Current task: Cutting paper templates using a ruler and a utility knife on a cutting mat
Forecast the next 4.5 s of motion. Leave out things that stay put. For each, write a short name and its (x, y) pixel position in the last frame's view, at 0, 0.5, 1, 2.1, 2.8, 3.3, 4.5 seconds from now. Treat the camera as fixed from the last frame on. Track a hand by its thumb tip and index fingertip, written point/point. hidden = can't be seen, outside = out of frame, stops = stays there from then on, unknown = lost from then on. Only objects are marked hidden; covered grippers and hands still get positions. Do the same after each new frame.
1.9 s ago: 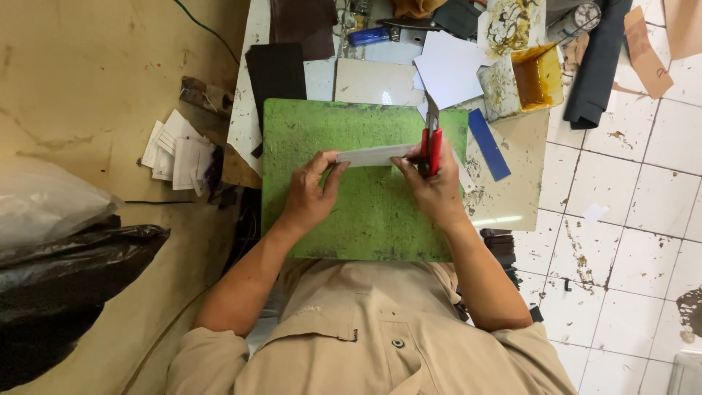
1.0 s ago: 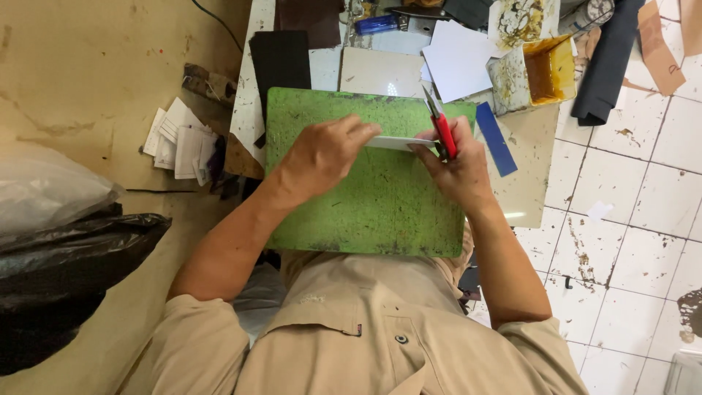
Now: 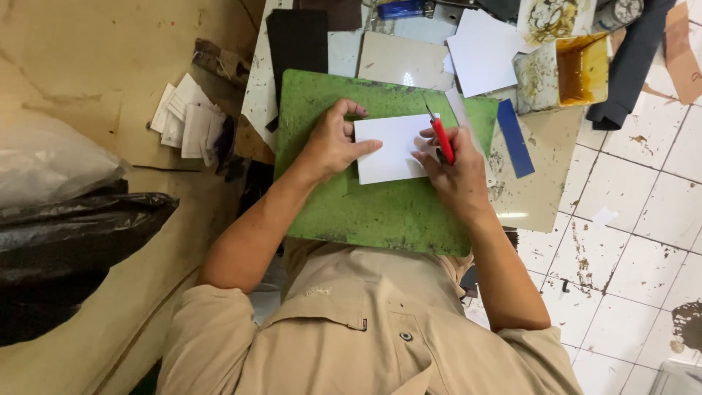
stack of white paper cards: (396, 148) (396, 146) (399, 142) (411, 131) (406, 133) (400, 142) (416, 169)
red utility knife: (440, 134) (429, 139) (456, 136) (495, 138) (461, 135) (401, 139) (503, 132)
left hand: (378, 147)/(365, 113) (348, 152)/(341, 128) (357, 151)/(334, 118) (368, 137)/(367, 115) (366, 140)/(372, 127) (370, 143)/(374, 136) (373, 179)/(373, 155)
right hand: (412, 153)/(435, 146) (404, 155)/(428, 147) (423, 152)/(446, 146) (448, 146)/(470, 150) (430, 138)/(452, 122) (424, 141)/(421, 134) (428, 166)/(463, 156)

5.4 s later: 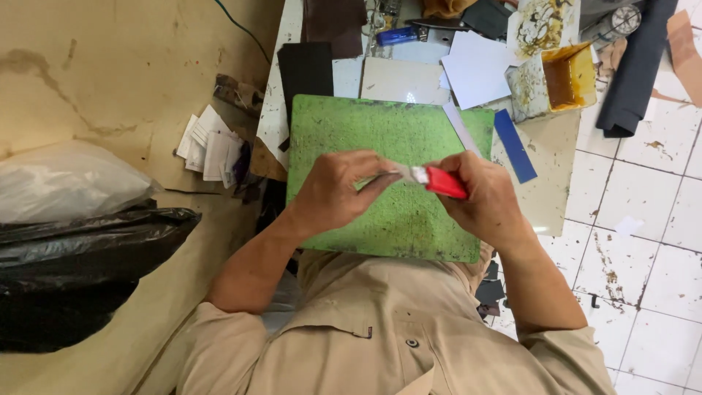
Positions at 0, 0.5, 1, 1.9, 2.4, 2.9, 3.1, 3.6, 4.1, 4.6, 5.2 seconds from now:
stack of white paper cards: (404, 173) (418, 124) (402, 148) (424, 149) (401, 153) (400, 154) (397, 145) (392, 149) stops
red utility knife: (433, 179) (503, 131) (455, 146) (517, 135) (415, 148) (437, 145) (458, 136) (423, 145) (427, 146) stops
left hand: (392, 175)/(399, 170) (381, 153)/(373, 148) (370, 148)/(366, 144) (381, 158)/(380, 153) (374, 155)/(375, 152) (374, 164)/(369, 164) (367, 163)/(360, 162) (366, 162)/(360, 160) (348, 156)/(341, 138) stops
right hand: (431, 178)/(440, 165) (428, 155)/(464, 155) (418, 151)/(440, 153) (439, 154)/(470, 151) (427, 156)/(432, 146) (430, 146)/(446, 140) (432, 145)/(454, 139) (414, 163)/(426, 153) (408, 162)/(423, 153) stops

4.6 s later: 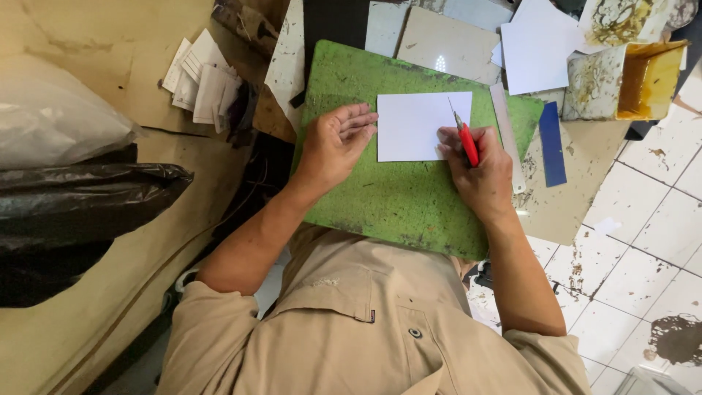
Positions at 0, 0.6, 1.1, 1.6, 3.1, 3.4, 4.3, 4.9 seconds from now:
red utility knife: (465, 137) (466, 137) (465, 139) (464, 138) (503, 123) (562, 144) (444, 183) (433, 198)
steel ruler: (508, 137) (508, 137) (508, 137) (508, 137) (508, 137) (518, 118) (446, 113) (458, 118)
left hand: (372, 132)/(367, 106) (372, 131)/(369, 106) (370, 129)/(367, 105) (371, 128)/(368, 106) (407, 151)/(419, 125) (370, 140)/(428, 127) (415, 149)/(427, 115) (414, 150)/(437, 112)
right hand: (435, 146)/(457, 147) (436, 145)/(458, 141) (434, 147)/(457, 146) (435, 147)/(460, 146) (465, 136)/(474, 126) (511, 147)/(538, 138) (432, 183)/(451, 183) (432, 187)/(449, 195)

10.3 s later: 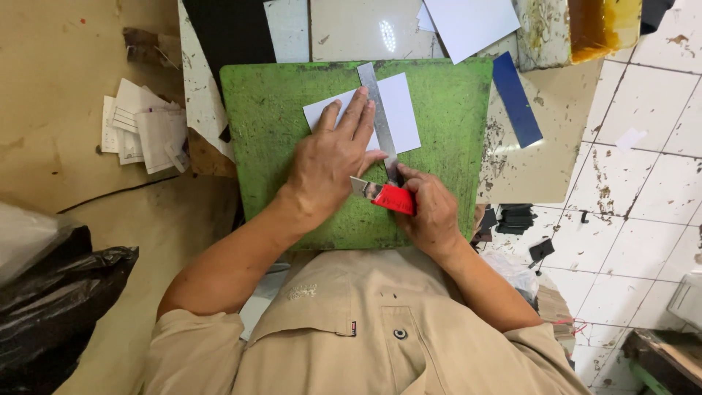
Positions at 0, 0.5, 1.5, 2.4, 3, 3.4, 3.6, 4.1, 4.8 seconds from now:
stack of white paper cards: (363, 123) (363, 123) (363, 123) (363, 123) (363, 123) (363, 123) (363, 123) (363, 123) (346, 133)
red utility knife: (391, 197) (434, 148) (397, 126) (406, 130) (397, 132) (428, 190) (455, 117) (454, 97) (454, 97)
left hand: (383, 152)/(370, 107) (389, 155)/(371, 115) (390, 155)/(374, 111) (387, 155)/(373, 116) (384, 156)/(374, 115) (392, 160)/(373, 107) (388, 158)/(371, 116) (377, 145)/(366, 106) (349, 145)/(314, 92)
right hand: (389, 190)/(405, 191) (414, 180)/(434, 141) (396, 174)/(397, 125) (402, 171)/(404, 120) (394, 177)/(399, 127) (430, 229)/(435, 186) (452, 168)/(456, 130) (398, 143)/(413, 110) (401, 152)/(403, 133)

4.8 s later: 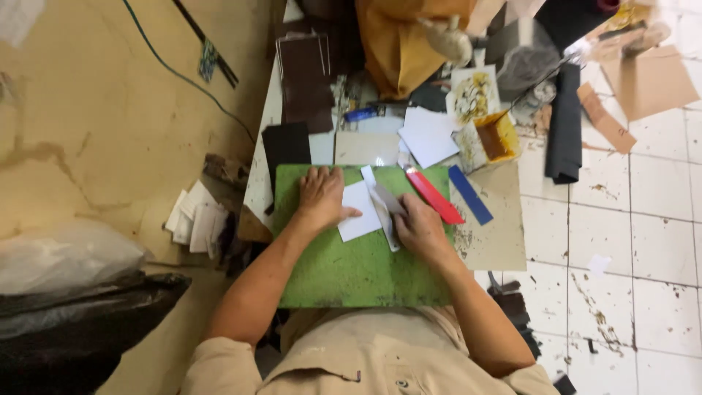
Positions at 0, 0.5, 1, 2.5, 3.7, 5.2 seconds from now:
stack of white paper cards: (355, 212) (354, 213) (320, 205) (376, 203) stops
steel ruler: (381, 210) (381, 210) (358, 232) (366, 241) stops
left hand: (358, 215)/(336, 181) (359, 213)/(347, 196) (322, 216)/(311, 205) (351, 210)/(339, 186) (355, 202)/(350, 208) (374, 217)/(375, 193)
right hand: (396, 224)/(396, 210) (402, 303)/(397, 285) (382, 259)/(370, 233) (384, 210)/(386, 209) (398, 216)/(393, 197) (380, 263)/(391, 254)

